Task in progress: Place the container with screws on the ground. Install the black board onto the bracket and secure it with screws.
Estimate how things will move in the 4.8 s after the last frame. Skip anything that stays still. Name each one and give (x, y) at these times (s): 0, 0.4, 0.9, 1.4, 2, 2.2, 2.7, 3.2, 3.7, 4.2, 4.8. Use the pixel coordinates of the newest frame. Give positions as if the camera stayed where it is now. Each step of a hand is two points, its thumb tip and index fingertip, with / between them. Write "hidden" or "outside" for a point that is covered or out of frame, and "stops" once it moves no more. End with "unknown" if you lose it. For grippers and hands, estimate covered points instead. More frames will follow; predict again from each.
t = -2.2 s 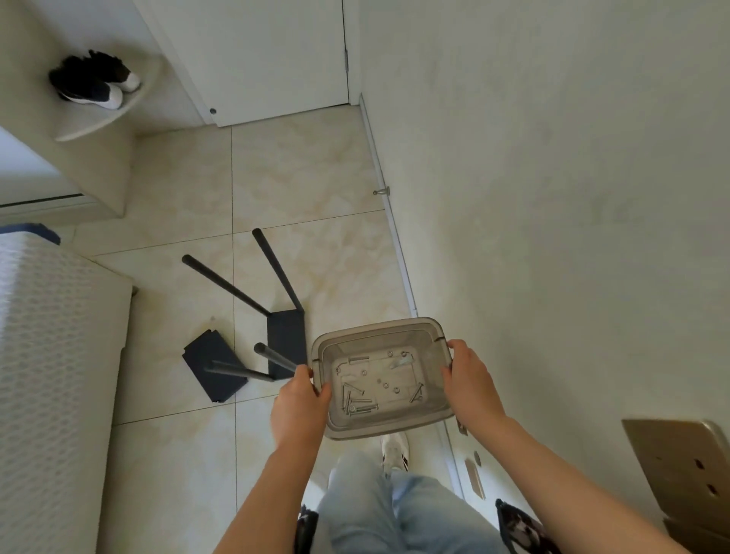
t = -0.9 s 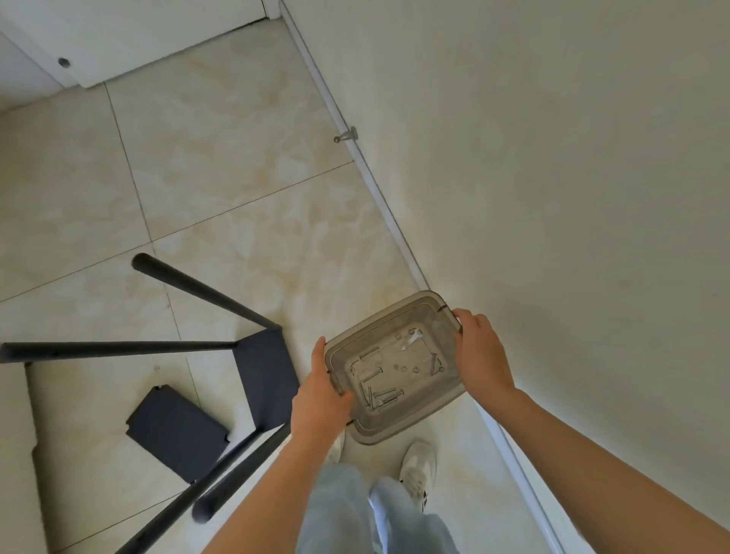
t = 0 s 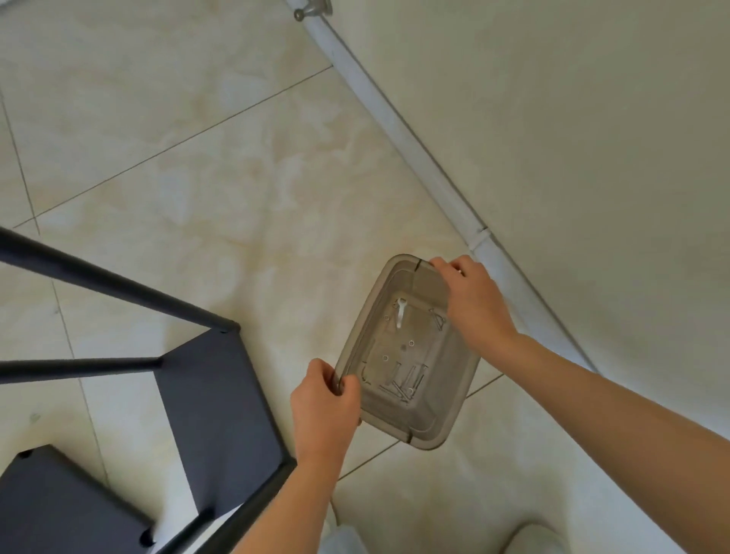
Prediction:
translucent plastic container with screws: (405, 352) (406, 362) (408, 368) (389, 379) (373, 390) (362, 429) stops
black four-post rack frame: (217, 417) (217, 417) (217, 417) (217, 417) (217, 417) (217, 417) (217, 417) (215, 422) (205, 436) (191, 454) (188, 461)
left hand: (345, 380)/(339, 389) (355, 392)/(355, 385) (356, 385)/(349, 404) (335, 399)/(337, 397) (320, 415)/(305, 393) (310, 430)/(297, 395) outside/(278, 537) outside outside outside outside
right hand: (463, 296)/(435, 259) (447, 301)/(414, 265) (451, 343)/(480, 308) (435, 380)/(449, 340) (417, 378)/(439, 338) (426, 394)/(439, 353) (315, 485)/(307, 412) outside outside outside outside

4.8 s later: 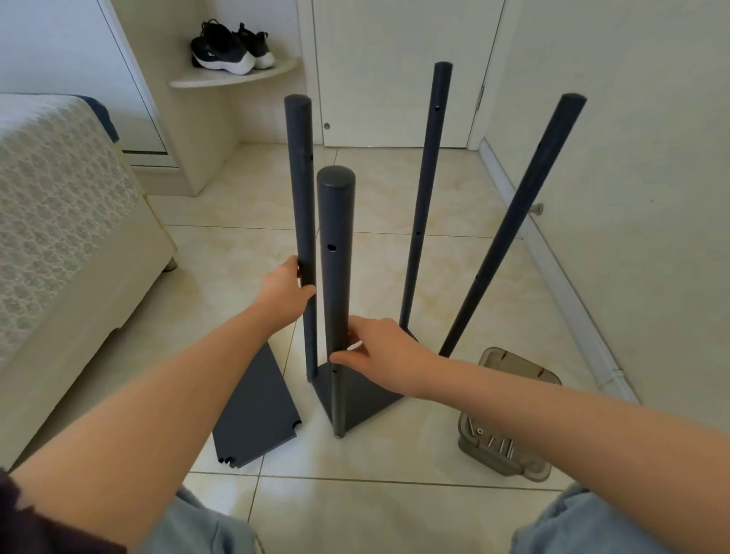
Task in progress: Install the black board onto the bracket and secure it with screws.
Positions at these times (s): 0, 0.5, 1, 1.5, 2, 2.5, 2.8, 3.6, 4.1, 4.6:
black four-post rack frame: (359, 388) (375, 372) (375, 373) (373, 377) stops
left hand: (308, 287)/(302, 272) (297, 337)/(289, 296) (352, 334)/(354, 306) (325, 337)/(330, 320) (287, 296)/(287, 276) (290, 308)/(291, 288) (289, 313)/(291, 294) (195, 367)/(202, 367) (191, 447)/(198, 438) (223, 445)/(217, 436)
right hand: (327, 353)/(327, 333) (465, 299)/(476, 293) (459, 285)/(503, 239) (463, 267)/(480, 238) (465, 278)/(472, 266) (466, 289)/(474, 271) (464, 290)/(476, 272) (359, 383)/(380, 399) (301, 425)/(304, 441) (280, 433)/(288, 432)

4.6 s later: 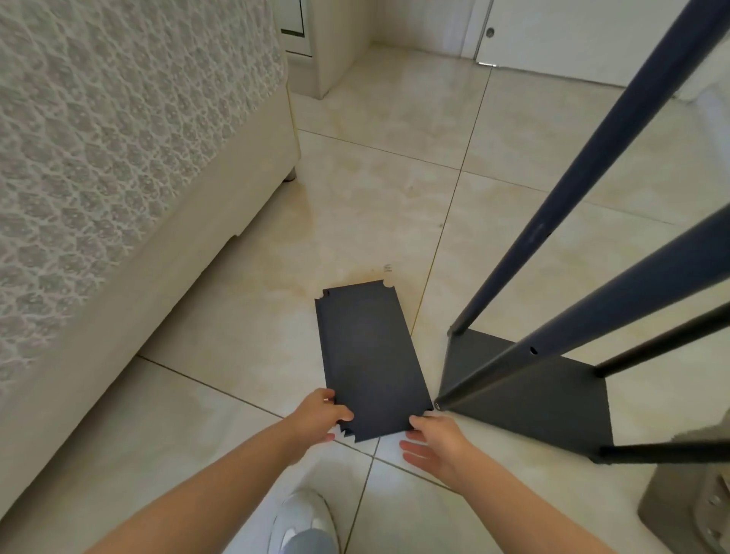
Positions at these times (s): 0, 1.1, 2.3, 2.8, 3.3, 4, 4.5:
black notched shelf board: (372, 360) (355, 311) hidden hidden outside outside outside
left hand: (347, 417)/(335, 398) (286, 298)/(292, 301) unknown
right hand: (411, 422)/(416, 422) (425, 364)/(416, 363) unknown

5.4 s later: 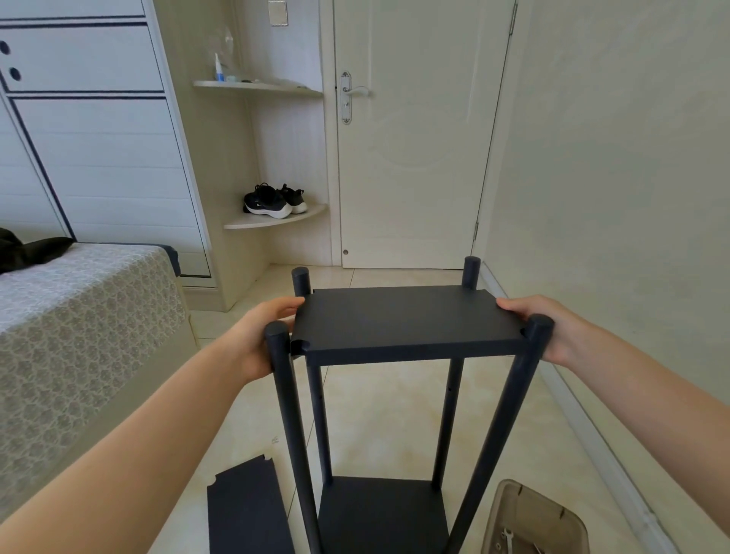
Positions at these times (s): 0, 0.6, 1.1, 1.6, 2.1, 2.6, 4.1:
black notched shelf board: (406, 321) (402, 322) (399, 334) (400, 354) (400, 369) (394, 374) (390, 383)
left hand: (305, 301)/(310, 311) (304, 324)/(306, 322) (293, 337)/(300, 335) (288, 346)/(303, 351) (303, 363)/(309, 367) (306, 362)/(315, 338) (277, 390)/(297, 386)
right hand: (493, 304)/(490, 313) (486, 307)/(485, 314) (483, 318)/(480, 324) (486, 340)/(482, 342) (485, 360)/(482, 362) (481, 364)/(478, 366) (471, 370)/(467, 374)

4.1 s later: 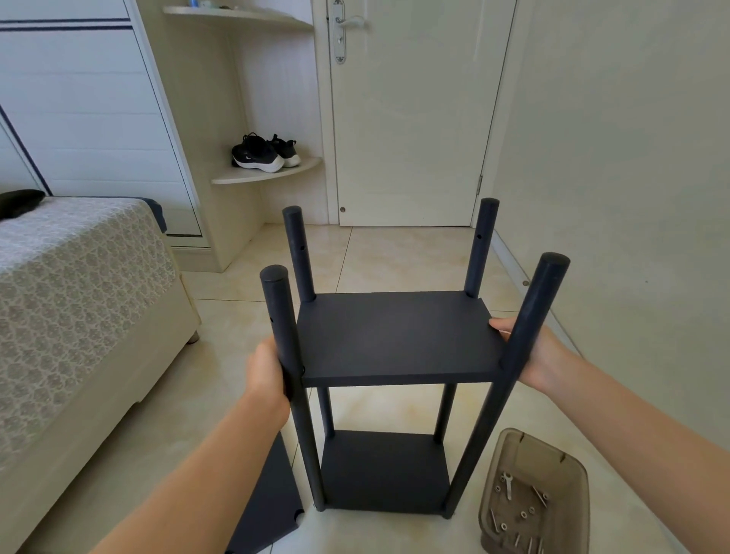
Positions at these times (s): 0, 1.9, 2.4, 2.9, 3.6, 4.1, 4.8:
black four-post rack frame: (384, 468) (384, 468) (384, 468) (379, 462) (375, 457) (379, 471) (378, 481)
black notched shelf board: (398, 337) (394, 376) (392, 381) (384, 375) (377, 366) (384, 372) (382, 377)
left hand: (276, 345)/(298, 342) (284, 388)/(301, 382) (317, 380)/(317, 387) (308, 381)/(312, 387) (307, 401)/(317, 400) (325, 410)/(329, 402) (335, 407)/(336, 401)

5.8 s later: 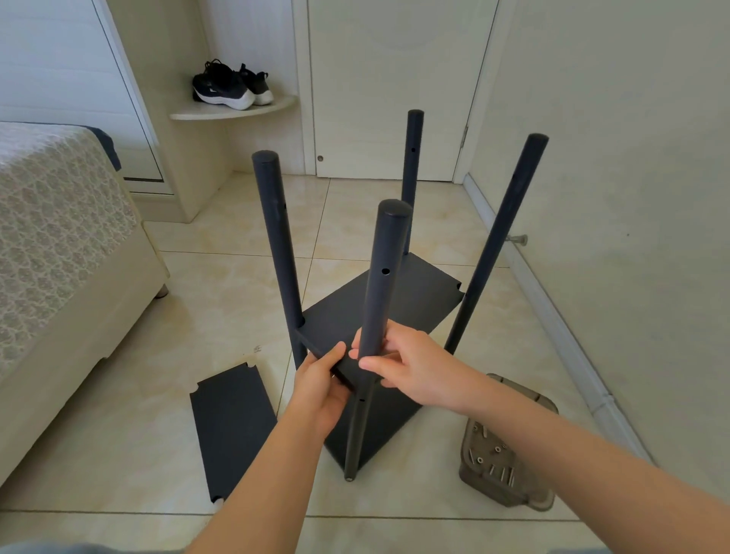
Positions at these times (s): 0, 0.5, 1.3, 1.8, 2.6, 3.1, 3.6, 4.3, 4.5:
black four-post rack frame: (372, 423) (395, 410) (398, 409) (402, 406) (402, 400) stops
left hand: (349, 344)/(345, 338) (374, 347)/(364, 338) (385, 350)/(375, 335) (387, 357)/(376, 341) stops
right hand: (355, 358)/(348, 341) (398, 346)/(392, 326) (422, 343)/(413, 319) (433, 351)/(419, 326) (464, 280)/(468, 247) (458, 275)/(453, 242) (450, 272)/(447, 253) (447, 272)/(440, 250) (442, 268)/(446, 253)

